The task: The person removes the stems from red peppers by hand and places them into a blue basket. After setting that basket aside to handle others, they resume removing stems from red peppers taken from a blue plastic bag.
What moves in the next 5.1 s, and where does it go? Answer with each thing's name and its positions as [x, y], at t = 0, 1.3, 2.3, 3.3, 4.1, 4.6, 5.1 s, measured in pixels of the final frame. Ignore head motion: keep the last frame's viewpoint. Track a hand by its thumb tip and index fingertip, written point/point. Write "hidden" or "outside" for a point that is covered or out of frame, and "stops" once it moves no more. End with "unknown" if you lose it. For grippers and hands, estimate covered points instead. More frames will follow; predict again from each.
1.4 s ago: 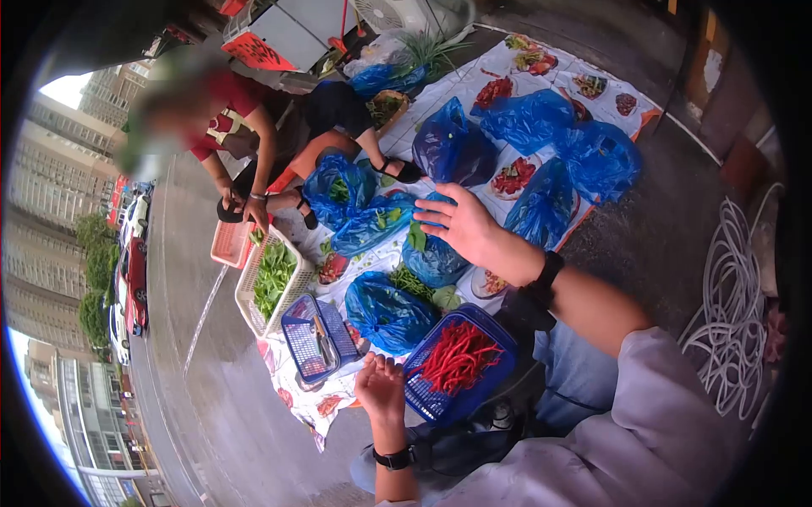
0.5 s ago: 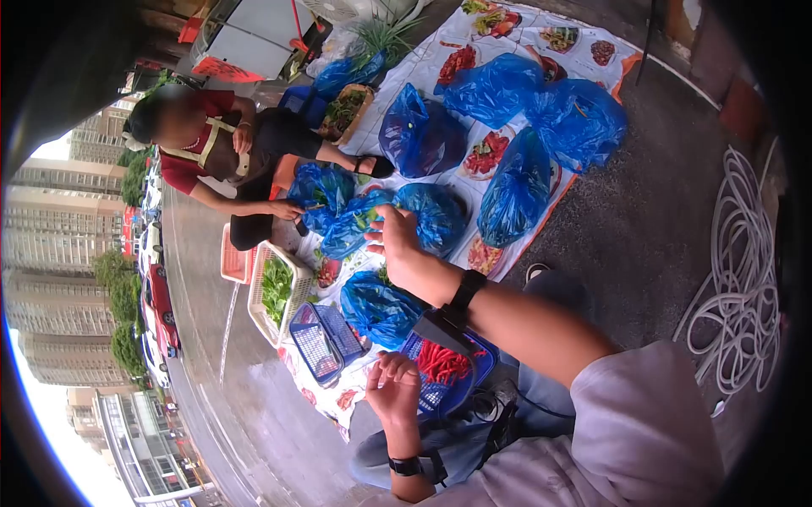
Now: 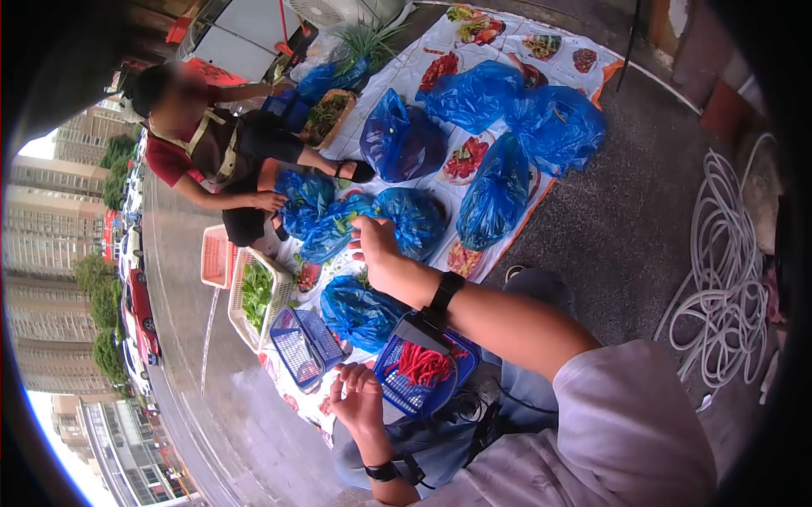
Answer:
empty blue basket: [288, 109] [288, 109] [288, 109] [336, 168] [280, 369] [301, 395] [317, 399]
empty blue basket: hidden [242, 123] [242, 123] [299, 241] [267, 445] [285, 432] [303, 432]
left hand: [336, 378]/[333, 368] [350, 369]/[346, 359] [347, 373]/[345, 363] [308, 390]/[310, 379] [256, 467]/[263, 406] [272, 484]/[277, 457] [309, 466]/[286, 447]
right hand: [355, 221]/[358, 224] [357, 225]/[357, 228] [370, 194]/[372, 197] [368, 146]/[365, 146] [273, 375]/[273, 367] [314, 389]/[327, 377] [321, 398]/[331, 372]

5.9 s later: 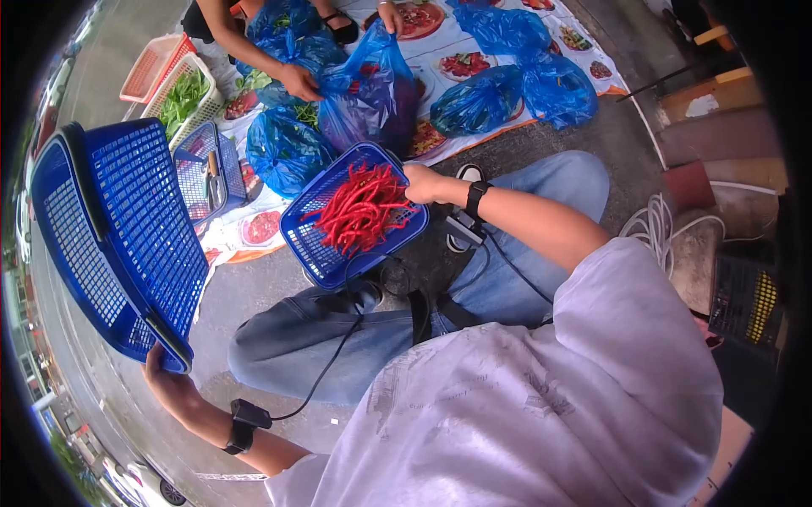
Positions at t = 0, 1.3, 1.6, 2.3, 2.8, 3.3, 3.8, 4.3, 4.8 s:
blue basket of red peppers: [355, 214] hidden hidden [527, 139] stops
empty blue basket: [117, 238] hidden hidden [341, 196] [347, 209] [345, 215] [342, 218] [340, 218] [330, 214]
empty blue basket: [127, 241] hidden hidden [343, 201] [353, 213] [353, 218] [350, 220] [349, 219] [346, 210]

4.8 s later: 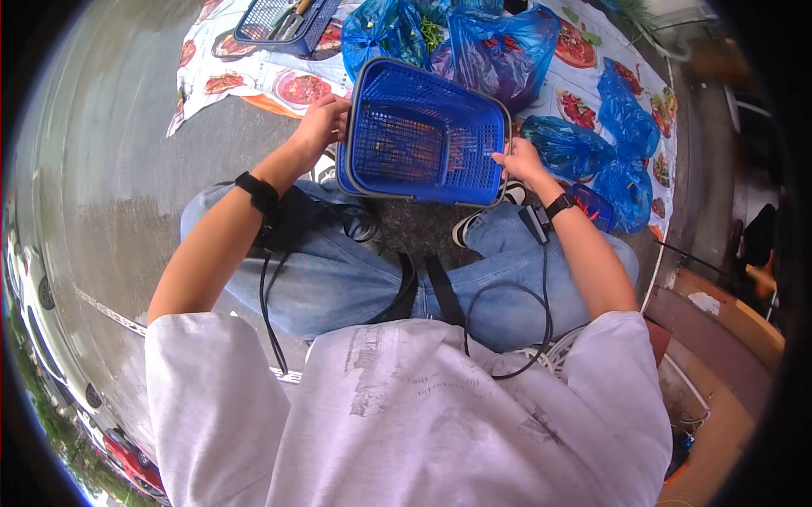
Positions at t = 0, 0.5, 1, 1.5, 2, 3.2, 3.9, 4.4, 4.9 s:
empty blue basket: [425, 133] [429, 135] [433, 138] [433, 131] [424, 124] [641, 245] [600, 251] [587, 251] [593, 218]
empty blue basket: [421, 138] [388, 151] [382, 156] [383, 149] [376, 147] [412, 150] stops
left hand: [348, 103]/[351, 108] [377, 104]/[376, 115] [376, 106]/[375, 115] [376, 106]/[375, 117] [349, 99]/[353, 106] [338, 132]/[330, 126] [351, 64]/[345, 57] [422, 62]/[430, 56] [453, 58]/[463, 47]
right hand: [491, 155]/[503, 160] [377, 131]/[393, 145] [378, 129]/[385, 145] [370, 135]/[390, 143] [410, 106]/[426, 123] [656, 309]/[661, 304] [606, 322]/[610, 311] [585, 317]/[593, 297] [523, 57]/[529, 41]

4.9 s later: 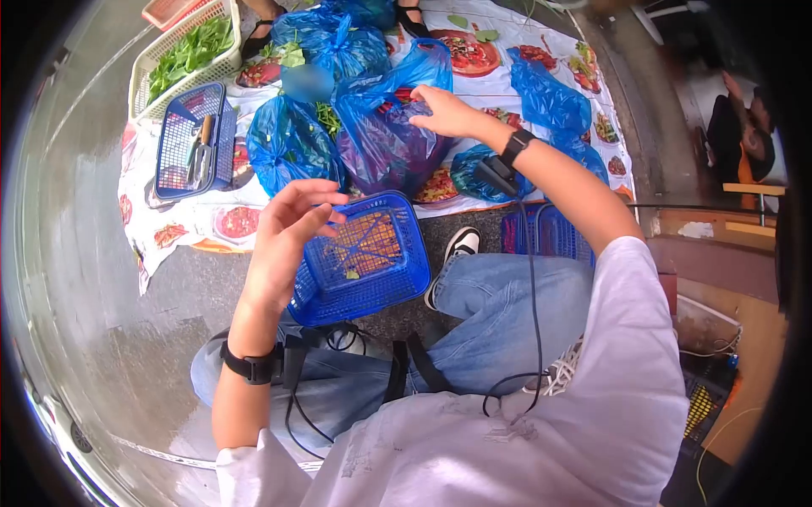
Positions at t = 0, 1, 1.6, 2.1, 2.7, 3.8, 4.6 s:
blue plastic bag of red peppers: [391, 124] [393, 131] [404, 126] [418, 128] [432, 127] stops
left hand: [327, 211]/[334, 187] [338, 207]/[345, 199] [349, 101]/[327, 109] [382, 113]/[362, 125] [406, 91]/[391, 87] [380, 265]/[383, 245] [383, 266]/[385, 251]
right hand: [415, 122]/[415, 98] [403, 109]/[412, 101] [452, 120]/[437, 136] [454, 123]/[439, 130] [451, 122]/[455, 118] [396, 248]/[398, 243] [398, 247]/[396, 251]

